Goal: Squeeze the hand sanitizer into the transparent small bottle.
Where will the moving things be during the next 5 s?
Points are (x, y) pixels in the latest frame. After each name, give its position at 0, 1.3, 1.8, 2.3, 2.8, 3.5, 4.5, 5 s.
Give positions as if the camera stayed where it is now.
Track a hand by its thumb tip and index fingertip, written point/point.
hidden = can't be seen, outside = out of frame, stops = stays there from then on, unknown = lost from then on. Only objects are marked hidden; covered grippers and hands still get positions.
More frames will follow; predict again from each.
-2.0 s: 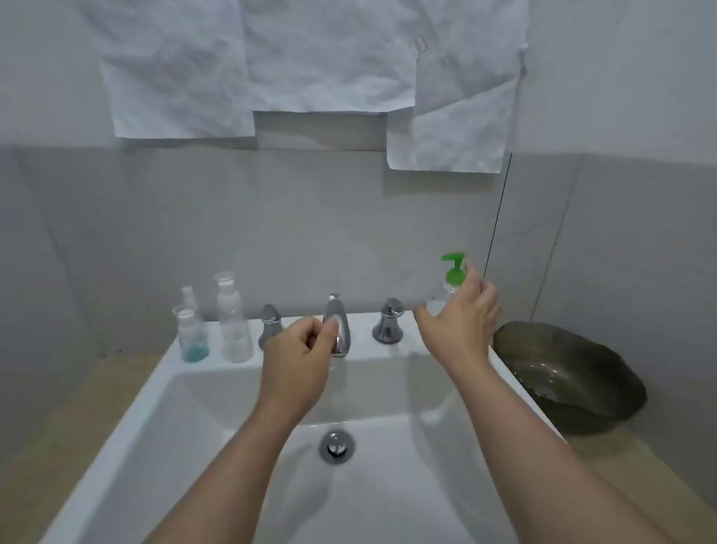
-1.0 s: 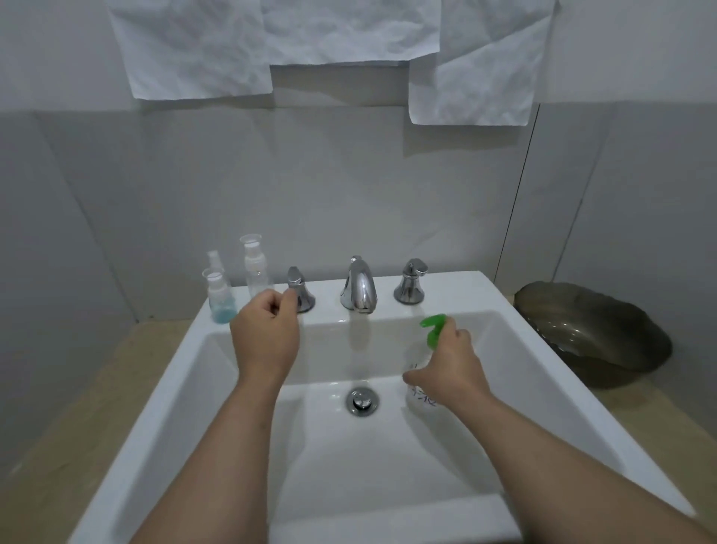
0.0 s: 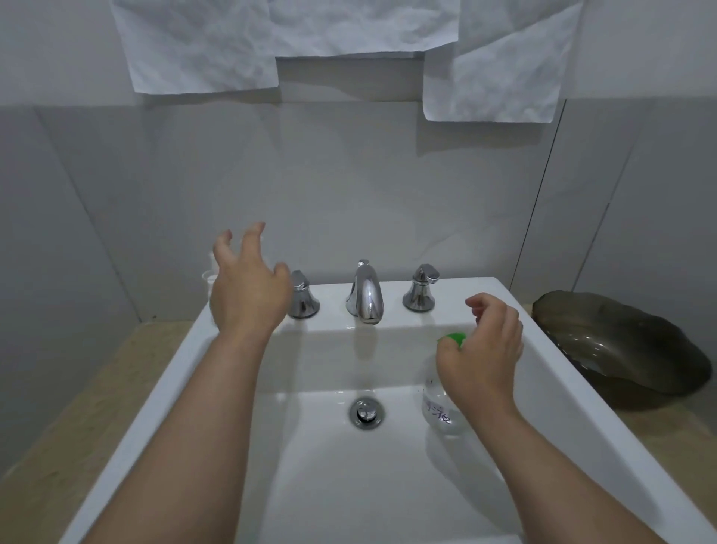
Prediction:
small transparent bottle: hidden (373, 396) (373, 381) (364, 384) (359, 391) (370, 387) (384, 384) (387, 383)
white pump cap: hidden (405, 380) (408, 376) (406, 378) (402, 391) (463, 312) (460, 299) (460, 299)
left hand: (272, 264)/(256, 224) (396, 411)/(381, 362) (375, 383)/(359, 380) (366, 367)/(352, 386) (360, 369)/(350, 391) (372, 383)/(373, 385) (394, 400)/(387, 376) (392, 403)/(385, 378)
right hand: (456, 348)/(467, 306) (389, 349)/(403, 380) (392, 351)/(403, 372) (396, 366)/(392, 356) (389, 369)/(392, 386) (450, 314)/(460, 302) (475, 322)/(469, 314) (434, 410)/(441, 354)

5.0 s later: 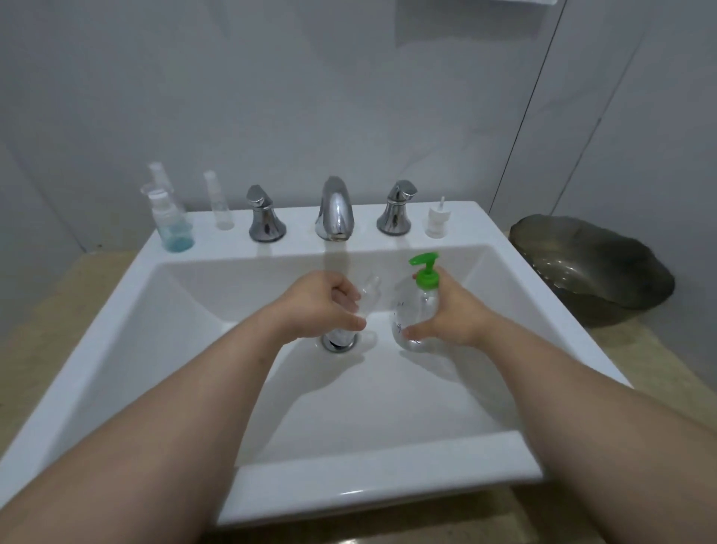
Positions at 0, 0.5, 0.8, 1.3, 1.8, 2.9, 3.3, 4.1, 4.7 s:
left hand: (364, 326)/(356, 302) (362, 319)/(354, 297) (359, 318)/(352, 298) (359, 312)/(356, 289) (324, 303)/(338, 302) (333, 312)/(338, 308) (337, 299)/(338, 301) (333, 305)/(337, 302) (361, 333)/(359, 304)
right hand: (405, 331)/(415, 278) (402, 332)/(401, 272) (402, 332)/(403, 276) (373, 282)/(385, 286) (396, 241)/(398, 294) (397, 258)/(402, 289) (397, 243)/(400, 287) (401, 252)/(398, 284) (398, 244)/(400, 288)

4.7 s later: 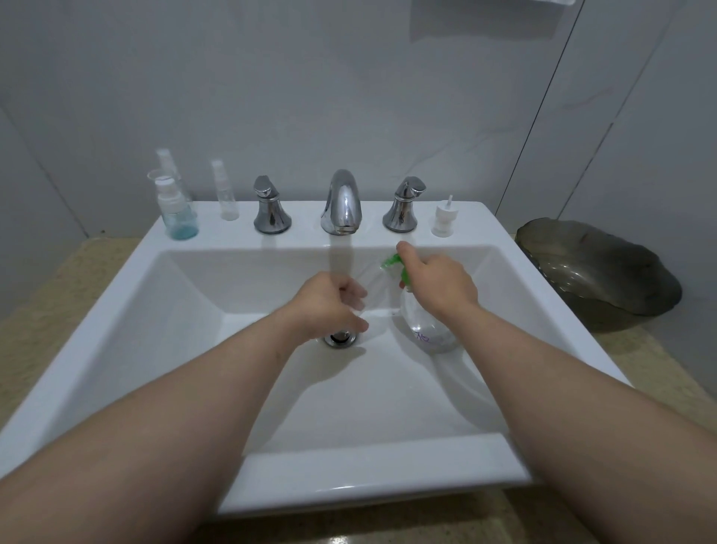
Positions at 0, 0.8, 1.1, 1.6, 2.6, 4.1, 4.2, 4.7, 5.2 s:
left hand: (363, 329)/(362, 301) (365, 312)/(367, 293) (361, 314)/(362, 296) (363, 310)/(358, 291) (358, 311)/(358, 294) (358, 314)/(357, 297) (356, 315)/(356, 299) (360, 318)/(356, 299) (361, 326)/(353, 310)

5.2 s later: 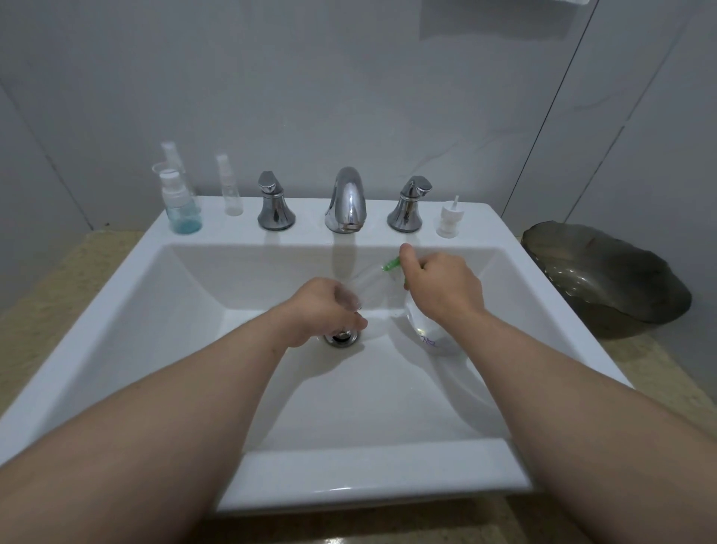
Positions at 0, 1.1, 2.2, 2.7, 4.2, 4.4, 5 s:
left hand: (363, 326)/(355, 309) (361, 332)/(346, 319) stops
right hand: (405, 245)/(413, 289) (392, 250)/(413, 294) stops

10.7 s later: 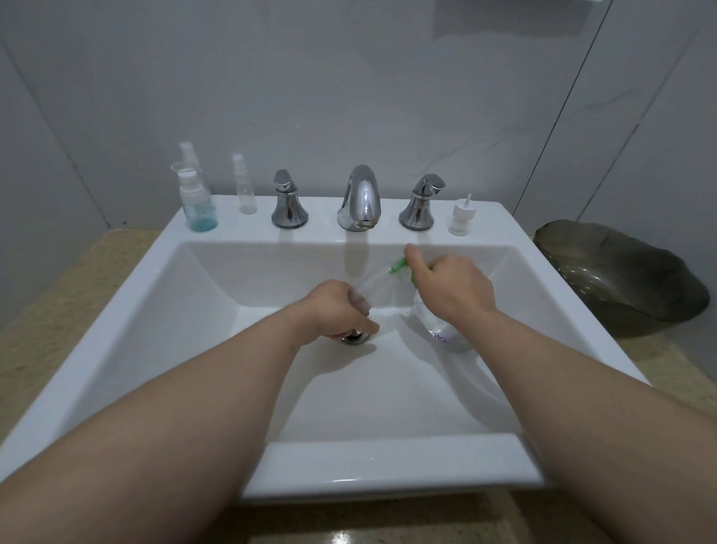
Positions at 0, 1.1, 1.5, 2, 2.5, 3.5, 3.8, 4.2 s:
left hand: (374, 329)/(365, 314) (353, 285)/(369, 308) (354, 288)/(368, 311) (353, 286)/(368, 308) (359, 291)/(368, 302) (358, 295)/(370, 309) (360, 296)/(371, 308) (357, 287)/(371, 307)

